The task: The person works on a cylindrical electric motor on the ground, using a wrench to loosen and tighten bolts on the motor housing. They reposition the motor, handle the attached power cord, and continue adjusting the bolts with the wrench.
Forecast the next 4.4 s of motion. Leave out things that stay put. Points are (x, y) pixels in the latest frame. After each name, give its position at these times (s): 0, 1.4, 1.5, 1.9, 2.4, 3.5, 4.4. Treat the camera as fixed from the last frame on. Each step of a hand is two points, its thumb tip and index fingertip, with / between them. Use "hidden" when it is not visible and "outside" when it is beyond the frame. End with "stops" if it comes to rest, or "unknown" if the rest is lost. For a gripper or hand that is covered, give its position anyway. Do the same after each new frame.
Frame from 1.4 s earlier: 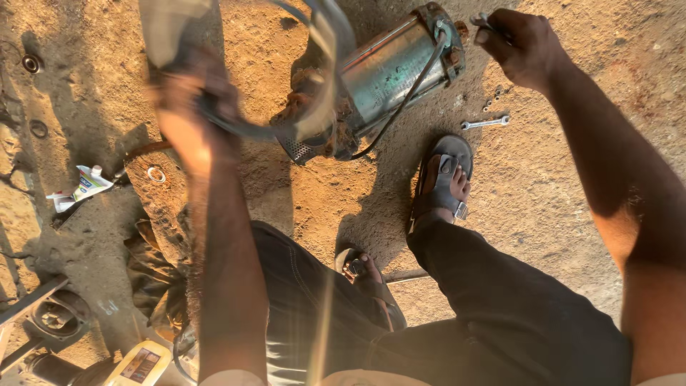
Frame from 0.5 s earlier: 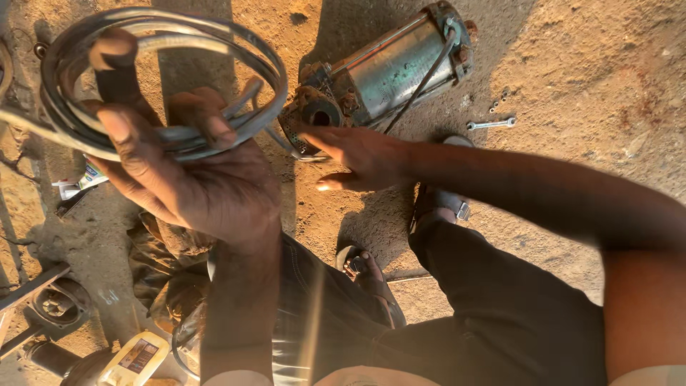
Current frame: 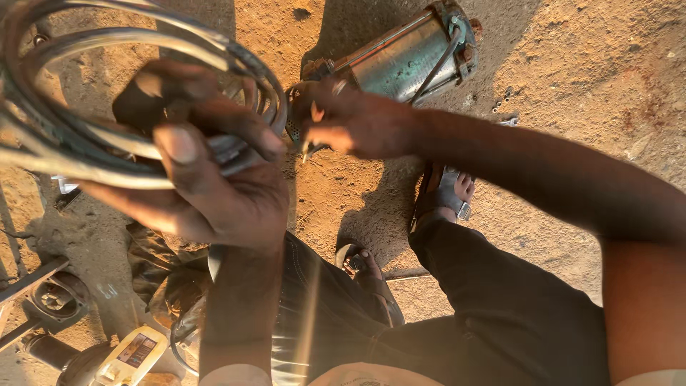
grey power cord: (145, 96) (289, 72) (294, 75) (272, 82) (218, 71) (201, 93) (234, 102)
left hand: (173, 137)/(43, 117) (289, 60)/(267, 37) (295, 65)/(274, 43) (261, 39)/(223, 7) (212, 49)/(149, 5) (215, 72)/(214, 80) (139, 101)/(164, 70)
right hand: (315, 142)/(311, 142) (317, 154)/(311, 117) (308, 179)/(304, 149) (348, 97)/(344, 88) (298, 108)/(288, 94) (360, 77)/(354, 66) (357, 82)/(344, 11)

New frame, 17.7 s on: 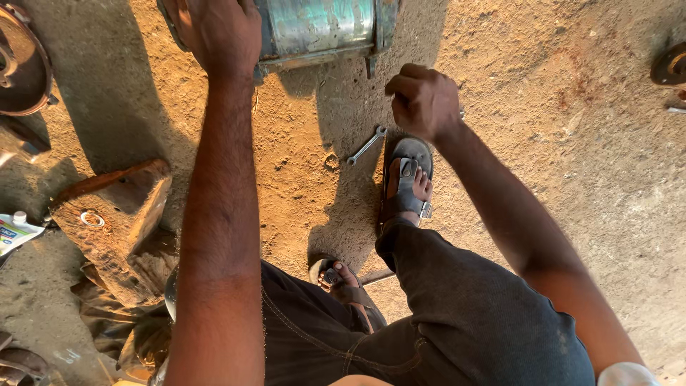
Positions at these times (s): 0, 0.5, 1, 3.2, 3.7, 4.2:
green cylindrical electric motor: hidden (299, 24) (312, 13) hidden hidden (289, 10)
right hand: (405, 77)/(383, 76) (381, 52)/(380, 38) (383, 34)/(377, 14) unknown

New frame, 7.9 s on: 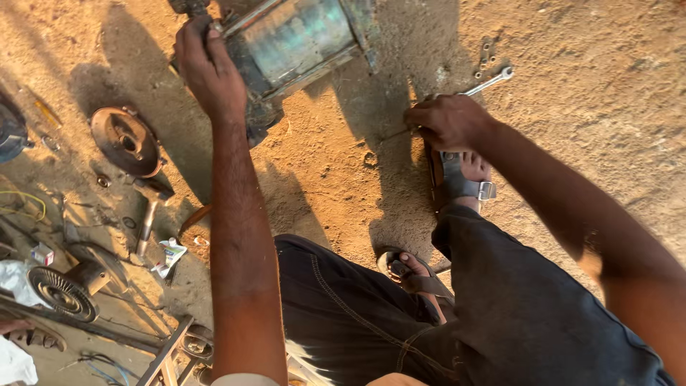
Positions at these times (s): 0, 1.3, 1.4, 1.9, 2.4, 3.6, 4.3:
green cylindrical electric motor: (284, 45) (294, 75) (294, 78) (297, 88) (297, 94) (321, 142) (318, 123)
small steel wrench: (401, 132) (444, 63) (452, 52) hidden hidden hidden hidden
left hand: (208, 31)/(208, 20) (236, 91)/(231, 69) (246, 104)/(237, 82) (276, 128)/(258, 110) (299, 143)/(268, 127) (262, 167)/(239, 162) (256, 148)/(236, 143)
right hand: (414, 128)/(411, 123) (464, 67)/(469, 60) (470, 57)/(477, 49) (453, 30)/(463, 27) (389, 41)/(401, 3) (377, 129)/(393, 88) (371, 111)/(392, 49)

